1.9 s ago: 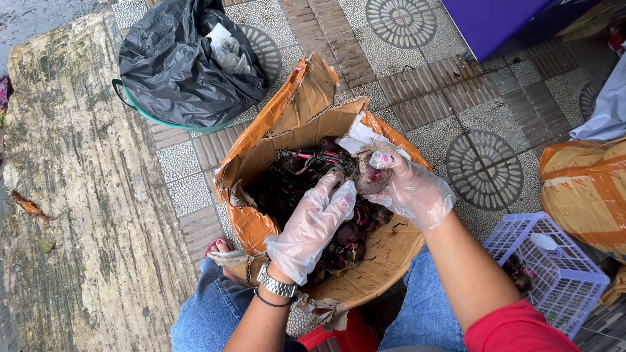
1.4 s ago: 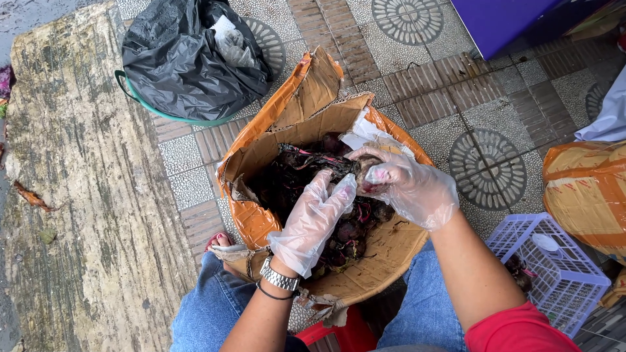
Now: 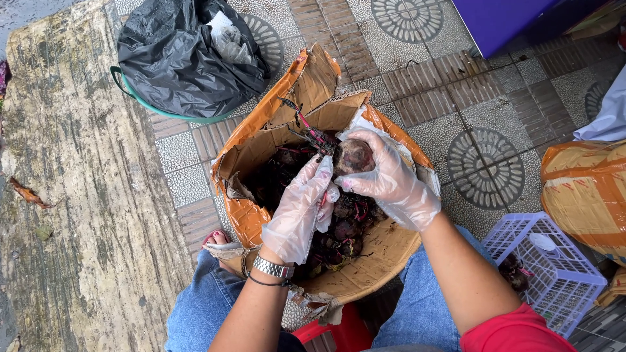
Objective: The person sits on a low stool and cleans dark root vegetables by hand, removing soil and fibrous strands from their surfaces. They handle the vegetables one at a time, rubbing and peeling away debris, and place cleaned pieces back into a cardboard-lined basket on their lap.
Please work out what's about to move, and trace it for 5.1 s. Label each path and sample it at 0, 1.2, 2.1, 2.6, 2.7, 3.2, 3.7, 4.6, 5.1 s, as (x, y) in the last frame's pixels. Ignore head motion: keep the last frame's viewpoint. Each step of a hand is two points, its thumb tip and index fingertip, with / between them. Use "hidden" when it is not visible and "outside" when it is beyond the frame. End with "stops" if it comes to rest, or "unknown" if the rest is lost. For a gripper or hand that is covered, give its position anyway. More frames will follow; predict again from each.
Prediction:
dark beetroot: (353, 158) (352, 157) (349, 163) (339, 169) (345, 162) (346, 158) (342, 159) (348, 156) (350, 156)
left hand: (328, 168)/(334, 160) (325, 167)/(331, 163) (329, 168)/(326, 165) (322, 172)/(327, 172) (329, 173)/(332, 170) (329, 169)/(325, 167) (323, 167)/(328, 189) (325, 169)/(321, 165) (329, 169)/(330, 174)
right hand: (343, 185)/(350, 135) (341, 181)/(354, 135) (333, 157)/(347, 147) (338, 168)/(336, 136) (338, 167)/(332, 136) (332, 189)/(339, 140) (342, 170)/(339, 137) (345, 173)/(346, 132) (347, 171)/(351, 129)

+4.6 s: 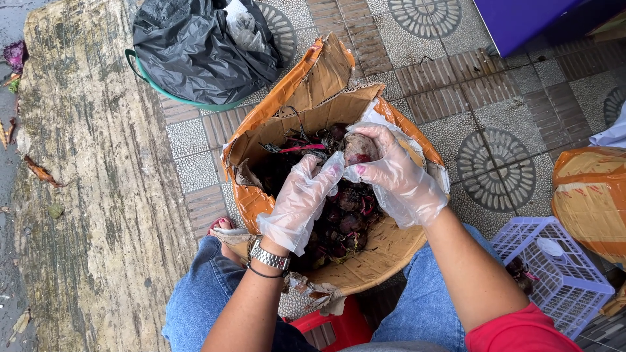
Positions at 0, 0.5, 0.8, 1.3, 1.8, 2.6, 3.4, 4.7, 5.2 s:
left hand: (337, 161)/(333, 157) (341, 161)/(341, 167) (339, 162)/(334, 168) (334, 162)/(335, 158) (327, 155)/(339, 158) (337, 160)/(335, 156) (339, 160)/(345, 160) (352, 165)/(340, 152) (343, 155)/(331, 145)
right hand: (356, 166)/(360, 125) (359, 164)/(364, 122) (359, 169)/(364, 126) (343, 179)/(363, 128) (350, 173)/(362, 126) (340, 160)/(363, 137) (354, 173)/(379, 129) (344, 152)/(365, 114) (361, 162)/(359, 141)

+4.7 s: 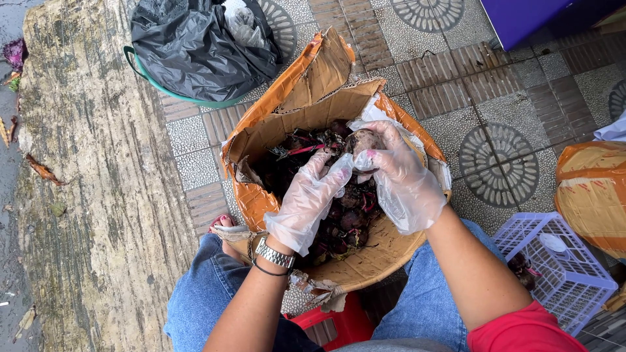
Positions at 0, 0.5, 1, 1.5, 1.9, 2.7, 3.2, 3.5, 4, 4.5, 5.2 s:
dark beetroot: (365, 147) (361, 155) (365, 147) (372, 153) (374, 156) (363, 157) (369, 154) (365, 154) (368, 152) (370, 153) (364, 167)
small knife: hidden hidden (339, 149) hidden hidden hidden hidden hidden hidden hidden (321, 151)
left hand: (352, 162)/(340, 149) (343, 152)/(331, 141) (348, 158)/(329, 136) (358, 168)/(350, 150) (363, 171)/(358, 160) (341, 155)/(350, 154) (358, 163)/(348, 146) (358, 157)/(346, 138) (322, 146)/(326, 151) (369, 180)/(352, 145) (336, 151)/(321, 131)
right hand: (344, 149)/(365, 110) (361, 159)/(360, 137) (368, 132)/(361, 126) (379, 137)/(356, 128) (380, 141)/(352, 137) (369, 133)/(360, 141) (369, 129)/(358, 141) (367, 133)/(357, 137) (377, 127)/(350, 135) (372, 124)/(358, 135) (359, 136)/(348, 166)

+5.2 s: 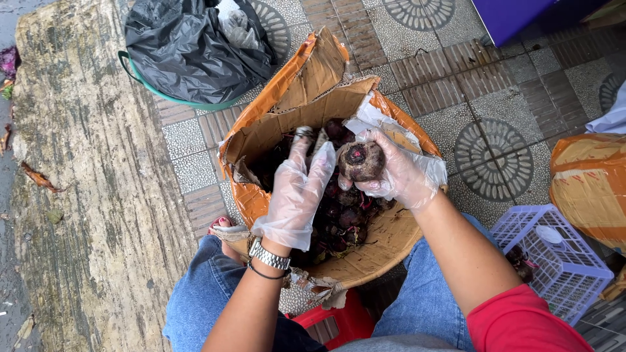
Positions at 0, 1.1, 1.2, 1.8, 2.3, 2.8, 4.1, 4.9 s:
dark beetroot: (362, 160) (553, 291) (546, 301) hidden hidden hidden hidden hidden
dark beetroot: hidden hidden hidden hidden hidden (364, 172) (372, 143) (372, 139)
small knife: (319, 145) (319, 204) (311, 204) (284, 162) (287, 160) hidden hidden hidden
left hand: (334, 144)/(318, 125) (336, 207)/(326, 207) (329, 202)/(317, 216) (297, 173)/(293, 182) (294, 162)/(296, 168) (299, 154)/(309, 164) (362, 146)/(349, 140) (370, 148)/(352, 130)
right hand: (356, 130)/(345, 160) (572, 291)/(568, 294) (562, 305)/(551, 300) (344, 214)/(334, 217) (293, 236)/(290, 229) (355, 172)/(355, 171) (373, 130)/(365, 132) (382, 123)/(367, 130)

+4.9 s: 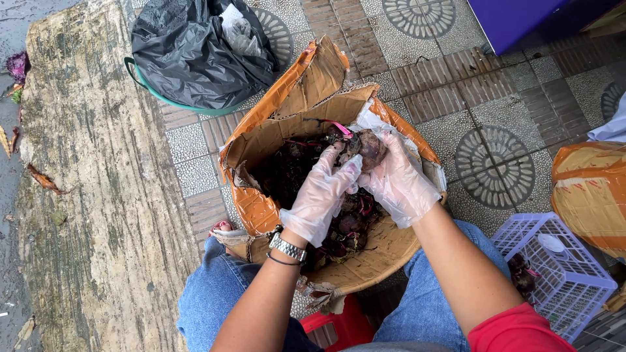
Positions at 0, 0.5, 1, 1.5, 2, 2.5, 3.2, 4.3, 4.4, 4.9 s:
dark beetroot: (367, 150) (367, 153) (366, 156) (361, 158) (363, 155) (360, 160) (362, 161) (354, 158) (357, 154) (362, 154)
left hand: (365, 159)/(348, 140) (360, 158)/(350, 146) (350, 165)/(342, 159) (328, 144)/(323, 142) (354, 160)/(347, 148) (335, 149)/(331, 147) (345, 153)/(336, 140) (345, 169)/(334, 150) stops
right hand: (377, 133)/(362, 140) (376, 132)/(361, 145) (371, 126)/(359, 148) (365, 130)/(353, 153) (358, 148)/(354, 135) (351, 188)/(355, 143) (355, 170)/(357, 143) (333, 183)/(348, 140) (345, 177)/(357, 133) (348, 179)/(358, 130)

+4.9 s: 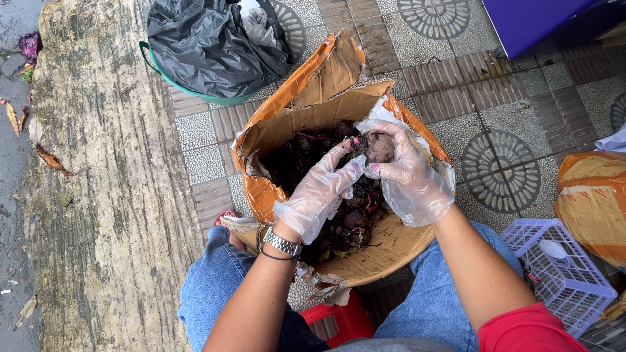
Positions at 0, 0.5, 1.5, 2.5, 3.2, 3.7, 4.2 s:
dark beetroot: (378, 148) (374, 150) (390, 166) (386, 162) (384, 154) (391, 156) (389, 158)
small knife: hidden hidden (365, 175) hidden hidden hidden (359, 162)
left hand: (361, 160)/(352, 144) (346, 149)/(347, 145) (376, 175)/(372, 147) (371, 170)/(364, 146) (358, 159)/(352, 143) (376, 172)/(366, 144) (367, 163)/(362, 143)
right hand: (362, 172)/(375, 124) (358, 167)/(375, 124) (391, 138)/(369, 172) (407, 141)/(388, 139) (402, 124)/(368, 148) (400, 131)/(369, 160) (396, 127)/(366, 161)

